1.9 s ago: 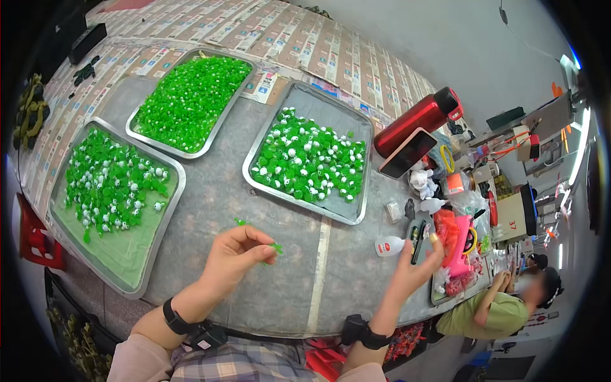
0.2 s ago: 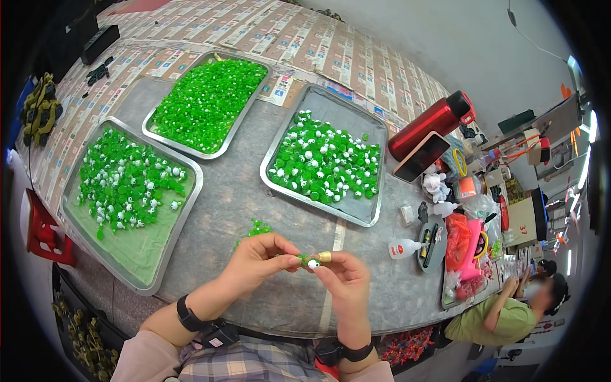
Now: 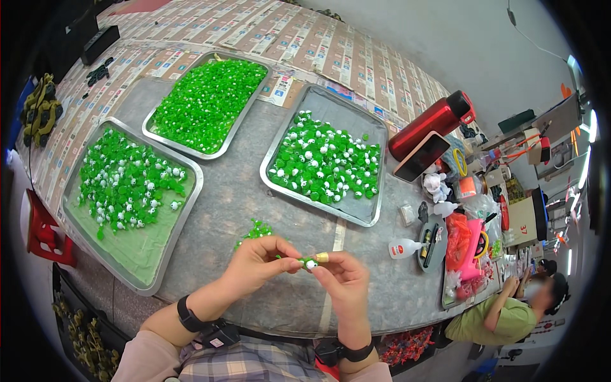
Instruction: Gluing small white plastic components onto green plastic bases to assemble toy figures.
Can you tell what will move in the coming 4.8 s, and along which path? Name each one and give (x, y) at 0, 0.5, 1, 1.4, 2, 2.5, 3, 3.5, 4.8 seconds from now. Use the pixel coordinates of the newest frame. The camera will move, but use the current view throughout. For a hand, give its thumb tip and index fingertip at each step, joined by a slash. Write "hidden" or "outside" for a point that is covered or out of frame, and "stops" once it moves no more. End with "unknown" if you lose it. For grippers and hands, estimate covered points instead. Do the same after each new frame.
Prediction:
white plastic glue bottle: (403, 248) (403, 248) (403, 248) (403, 248) (403, 248) (403, 248) (403, 248) (403, 248) (364, 282)
small pile of green plastic bases: (257, 231) (257, 231) (257, 231) (257, 231) (254, 243) (304, 254) stops
green plastic toy base: (303, 261) (306, 271) (180, 184) hidden hidden hidden hidden hidden hidden
white and green toy head: (311, 265) (312, 271) (182, 181) hidden hidden hidden hidden hidden hidden
green plastic toy base: hidden hidden hidden hidden hidden (265, 222) (298, 252) (293, 251) (297, 257)
left hand: (296, 262)/(297, 257) (300, 275)/(299, 269) (174, 193)/(185, 183) (235, 200)/(247, 195) (224, 196)/(230, 188) (227, 197)/(233, 189) (294, 248)/(306, 245) (291, 254)/(292, 248) (291, 255)/(295, 254)
right hand: (316, 270)/(318, 256) (318, 274)/(313, 260) (315, 242)/(316, 233) (294, 248)/(298, 238) (268, 264)/(261, 243) (271, 225)/(274, 220) (306, 248)/(310, 241) (430, 253)/(443, 252) (338, 294)/(379, 270)

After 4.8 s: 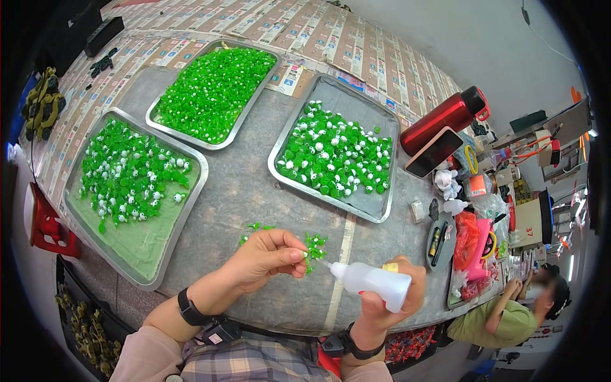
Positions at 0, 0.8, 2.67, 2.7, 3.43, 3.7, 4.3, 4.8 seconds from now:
white plastic glue bottle: (374, 284) (386, 286) (410, 249) stops
green plastic toy base: (305, 254) (304, 251) (303, 250) (306, 252) (309, 252) (311, 256) (312, 262) (236, 203)
white and green toy head: hidden hidden (330, 250) (323, 256) (318, 256) (316, 259) (318, 263) (238, 200)
left hand: (298, 252)/(303, 251) (298, 253)/(301, 249) (297, 249)/(299, 245) (299, 251)/(301, 247) (301, 253)/(305, 248) (304, 257)/(306, 253) (308, 266)/(307, 258) (219, 200)/(234, 194)
right hand: (347, 296)/(391, 271) (370, 301)/(401, 274) (342, 246)/(345, 237) (332, 256)/(333, 246) (323, 264)/(326, 250) (323, 263)/(322, 248) (325, 264)/(318, 252) (352, 244)/(351, 236)

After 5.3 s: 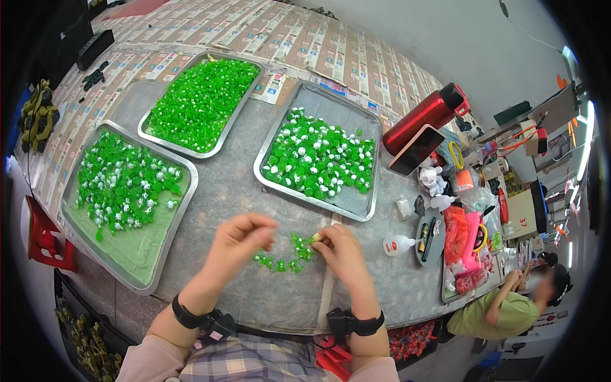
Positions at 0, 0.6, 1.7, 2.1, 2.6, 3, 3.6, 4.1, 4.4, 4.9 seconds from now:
white plastic glue bottle: (397, 245) (397, 245) (343, 264) (347, 263) (359, 266) (346, 262) (405, 239) (399, 243) stops
green plastic toy base: (310, 242) (283, 238) (283, 244) (283, 243) (283, 242) (283, 244) (283, 238) (280, 233) (281, 237) (295, 254)
white and green toy head: hidden hidden hidden hidden hidden hidden hidden (344, 185) (348, 198) (304, 256)
left hand: (269, 235)/(275, 225) (277, 244)/(280, 235) (276, 241)/(280, 242) (276, 241)/(280, 243) (276, 241)/(280, 242) (278, 246)/(278, 241) (275, 236)/(276, 232) (273, 232)/(274, 228) (274, 237)/(277, 232) (287, 254)/(291, 250)
right hand: (317, 245)/(322, 240) (417, 249)/(433, 245) (319, 277)/(362, 257) (323, 276)/(365, 253) (344, 281)/(377, 256) (332, 277)/(366, 253) (398, 241)/(409, 231) (350, 196)/(351, 187) (343, 208)/(348, 196) (301, 259)/(299, 232)

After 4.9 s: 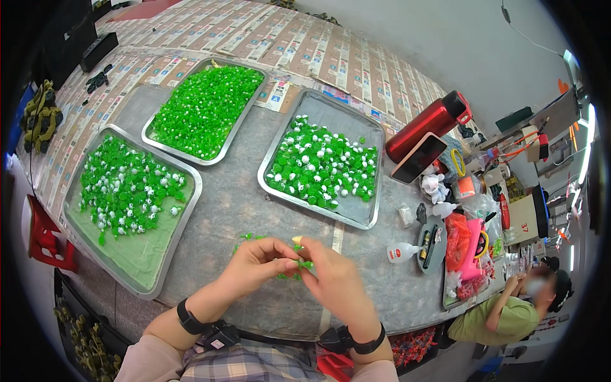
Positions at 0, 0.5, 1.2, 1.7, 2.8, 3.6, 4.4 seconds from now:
green plastic toy base: (299, 263) (277, 235) (300, 270) (301, 272) (302, 275) (299, 260) (304, 274)
white and green toy head: (307, 265) (303, 308) (309, 274) (308, 269) (305, 268) (308, 265) (310, 273)
left hand: (291, 262)/(295, 259) (271, 234)/(270, 230) (291, 266)/(296, 263) (293, 269)/(297, 268) (294, 273)/(298, 269) (289, 259)/(292, 256) (302, 278)/(300, 272)
right hand: (305, 267)/(303, 241) (323, 269)/(326, 261) (311, 281)/(322, 253) (311, 276)/(325, 247) (311, 270)/(312, 254) (312, 271)/(316, 258) (314, 277)/(312, 262)

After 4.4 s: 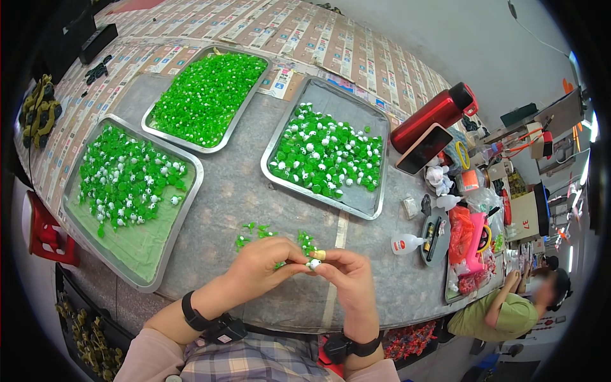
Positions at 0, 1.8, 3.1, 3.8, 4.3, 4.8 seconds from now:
white plastic glue bottle: (405, 244) (405, 244) (358, 271) (373, 272) (355, 268) (412, 236)
left hand: (306, 269)/(304, 263) (284, 241)/(289, 238) unknown
right hand: (318, 268)/(316, 253) (426, 258)/(434, 256) (331, 285)/(375, 260) (356, 285)/(387, 262) (349, 283)/(373, 264) (405, 239)/(414, 229)

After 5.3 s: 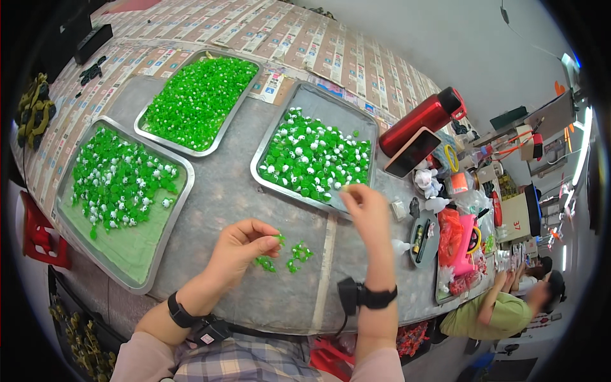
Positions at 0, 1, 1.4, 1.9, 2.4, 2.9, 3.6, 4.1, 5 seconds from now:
white plastic glue bottle: (399, 247) (399, 247) (399, 247) (399, 247) (399, 247) (399, 247) (399, 247) (402, 252) (351, 276)
green plastic toy base: (280, 239) (290, 251) (293, 249) (291, 254) (294, 257) hidden hidden hidden hidden
white and green toy head: (343, 191) (300, 258) (306, 256) (297, 256) (300, 257) hidden hidden hidden hidden
green plastic toy base: hidden hidden hidden hidden hidden hidden (281, 236) (289, 250) (288, 251)
left hand: (274, 240)/(276, 235) (282, 249)/(285, 246) (282, 248)/(285, 245) (285, 257)/(286, 253) (288, 260)/(285, 254) (228, 211)/(236, 201) (277, 240)/(276, 234) (281, 248)/(283, 245) (281, 249)/(284, 250)
right hand: (344, 196)/(348, 192) (297, 265)/(301, 250) (307, 263)/(310, 250) (300, 263)/(301, 249) (305, 259)/(301, 246) (289, 237)/(294, 230) (397, 257)/(408, 251) (399, 255)/(399, 244) (331, 288)/(368, 267)

